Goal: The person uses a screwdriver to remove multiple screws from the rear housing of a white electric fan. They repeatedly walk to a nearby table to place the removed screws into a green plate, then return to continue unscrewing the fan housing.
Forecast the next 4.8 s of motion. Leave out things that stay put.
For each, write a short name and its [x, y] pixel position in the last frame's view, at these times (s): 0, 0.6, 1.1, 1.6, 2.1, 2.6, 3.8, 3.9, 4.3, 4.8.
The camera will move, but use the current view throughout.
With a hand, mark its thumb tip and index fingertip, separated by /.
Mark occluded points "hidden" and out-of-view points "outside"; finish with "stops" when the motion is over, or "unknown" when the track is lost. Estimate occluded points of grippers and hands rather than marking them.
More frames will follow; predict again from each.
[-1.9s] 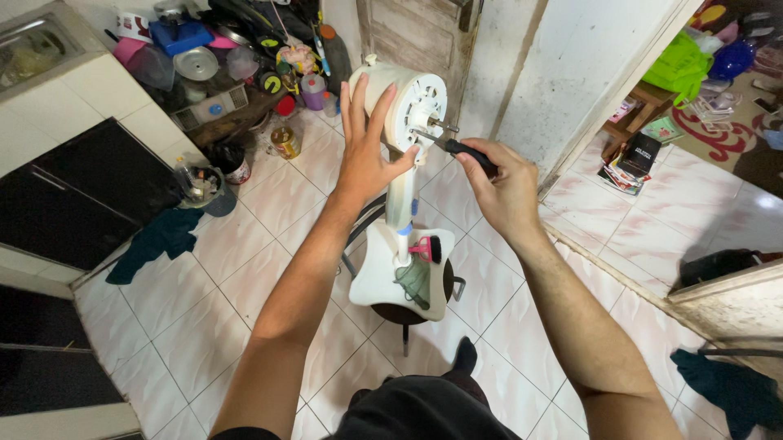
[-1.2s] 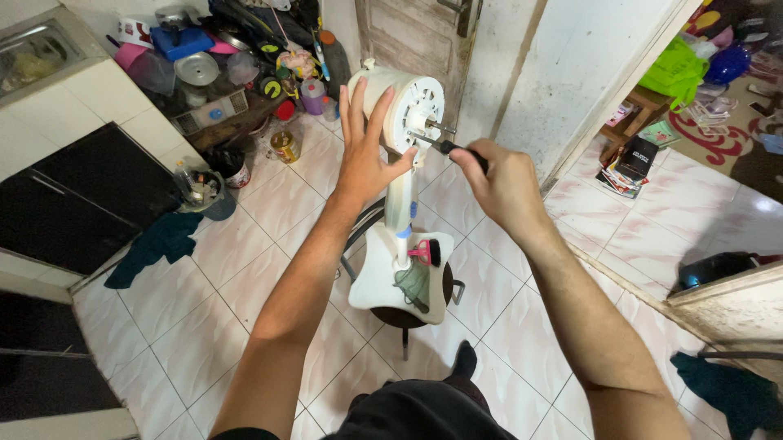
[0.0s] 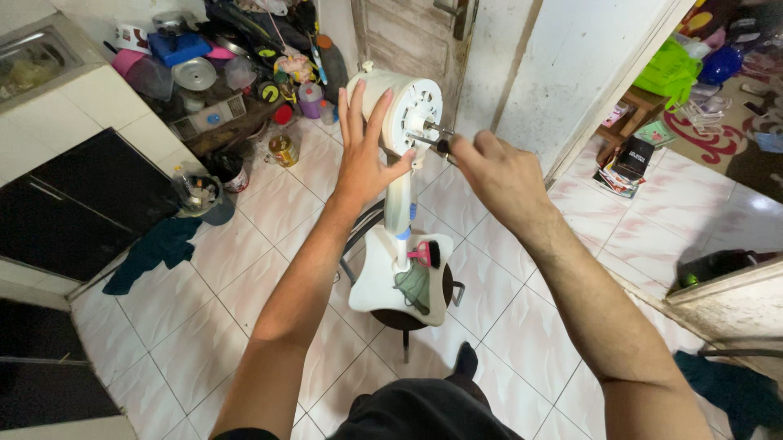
black-handled screwdriver: [443, 147] [444, 148] [470, 155] [464, 164] [449, 160] [447, 161] [433, 164] [441, 154] [428, 149] [447, 146]
left hand: [411, 156]/[388, 94] [412, 158]/[389, 94] [413, 153]/[418, 132] [410, 141]/[403, 132] stops
right hand: [459, 160]/[462, 150] [448, 159]/[460, 146] [479, 165]/[478, 166] [471, 174]/[471, 169] [453, 170]/[455, 163] [451, 169]/[453, 164] [432, 185]/[444, 166] [450, 155]/[450, 159] [430, 171]/[435, 160] [451, 146]/[453, 147]

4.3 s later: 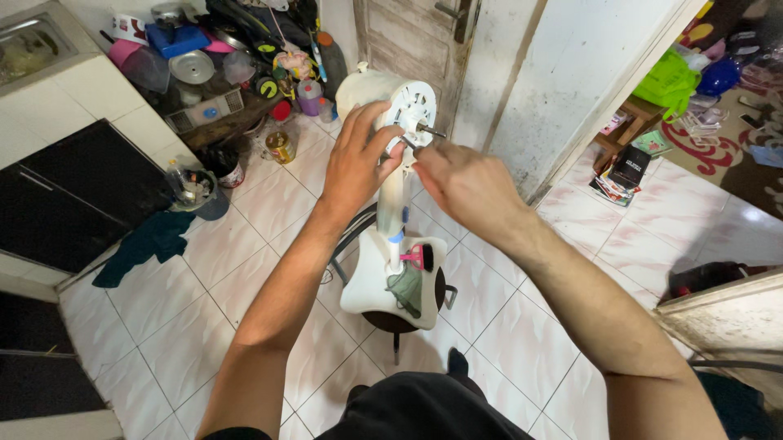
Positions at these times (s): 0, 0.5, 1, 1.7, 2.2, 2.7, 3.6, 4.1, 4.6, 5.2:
black-handled screwdriver: [418, 150] [439, 148] [433, 146] [433, 150] [434, 147] [425, 142] [490, 154] [490, 173] [481, 178] [460, 197]
left hand: [402, 150]/[399, 131] [404, 148]/[400, 132] [400, 150]/[399, 132] [399, 148]/[396, 128] [396, 146]/[395, 129] [392, 135]/[389, 118] [381, 138]/[376, 131] [374, 140]/[376, 118] [391, 157]/[398, 140] [389, 154]/[395, 139]
right hand: [420, 172]/[426, 162] [442, 148]/[445, 149] [443, 164]/[445, 150] [427, 182]/[448, 151] [433, 167]/[459, 158] [423, 161]/[449, 157] [501, 154]/[494, 148] [501, 173]/[491, 170] [493, 178]/[484, 178] [472, 198]/[465, 197]

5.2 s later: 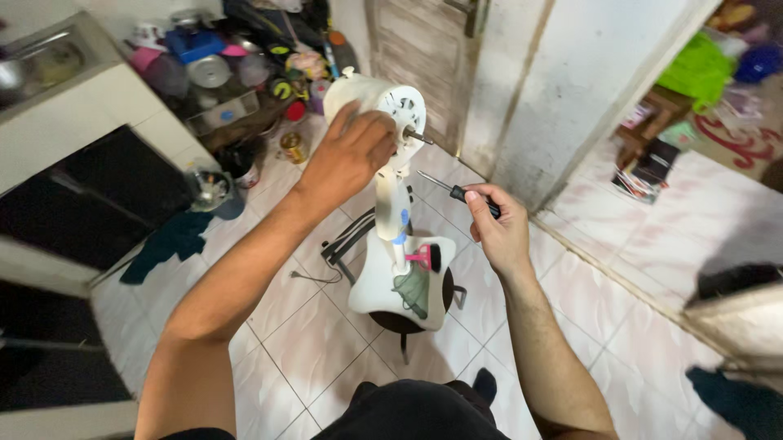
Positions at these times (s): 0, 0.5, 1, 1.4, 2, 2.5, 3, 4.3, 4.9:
black-handled screwdriver: [459, 193] [490, 223] [518, 224] [579, 251] outside outside outside outside outside
small metal screw: hidden hidden [392, 154] [466, 162] hidden hidden hidden hidden hidden
left hand: [386, 153]/[391, 138] [395, 150]/[394, 136] [383, 154]/[392, 152] [459, 168]/[463, 163] [648, 246]/[657, 239] outside outside outside [728, 263]/[722, 243]
right hand: [471, 194]/[465, 193] [506, 227]/[495, 226] [535, 231]/[523, 231] [601, 260]/[583, 257] outside outside outside outside outside

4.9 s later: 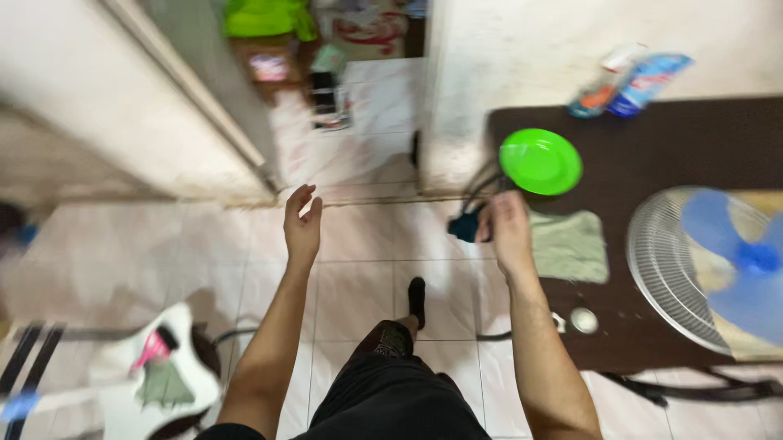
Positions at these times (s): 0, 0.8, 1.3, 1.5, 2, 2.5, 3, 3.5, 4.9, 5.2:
black-handled screwdriver: [500, 188] [49, 330] outside outside outside outside outside outside outside outside
left hand: [319, 201]/[307, 187] outside outside outside outside outside outside outside outside outside
right hand: [494, 195]/[490, 204] [67, 336]/[75, 332] outside outside outside outside outside outside outside outside

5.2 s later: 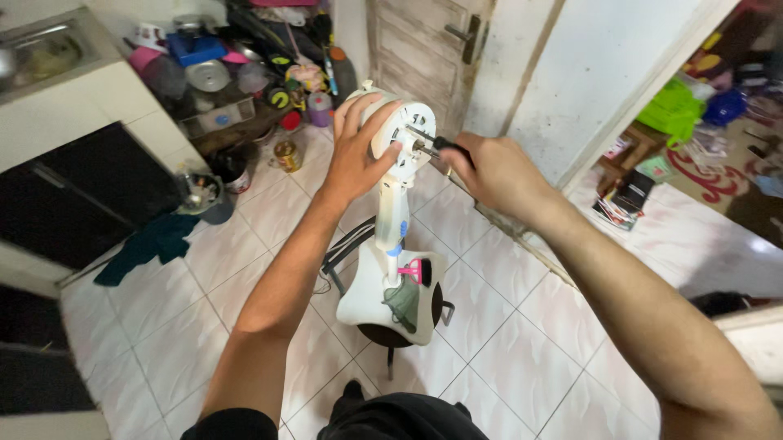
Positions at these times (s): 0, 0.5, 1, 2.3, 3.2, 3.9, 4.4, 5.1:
right hand: [440, 152]/[446, 156] [477, 163]/[478, 126] [472, 162]/[476, 138] [466, 145]/[469, 156] [458, 178]/[443, 165] [447, 174]/[455, 140] [442, 189]/[439, 155] [448, 161]/[456, 146]

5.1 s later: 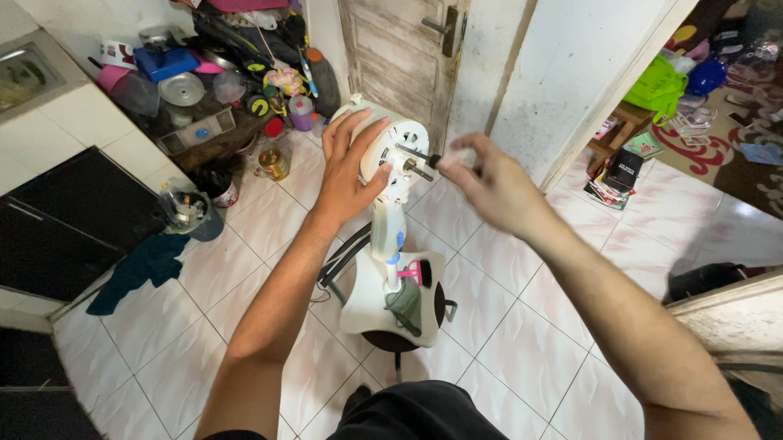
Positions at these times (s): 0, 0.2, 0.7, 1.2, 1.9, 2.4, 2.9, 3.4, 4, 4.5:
right hand: [446, 165]/[452, 148] [462, 158]/[458, 140] [475, 142]/[459, 142] [448, 173]/[461, 151] [455, 158]/[457, 176] [449, 154]/[455, 178] [438, 168]/[455, 178] [430, 189]/[456, 153] [433, 177]/[455, 153] [447, 171]/[441, 151]

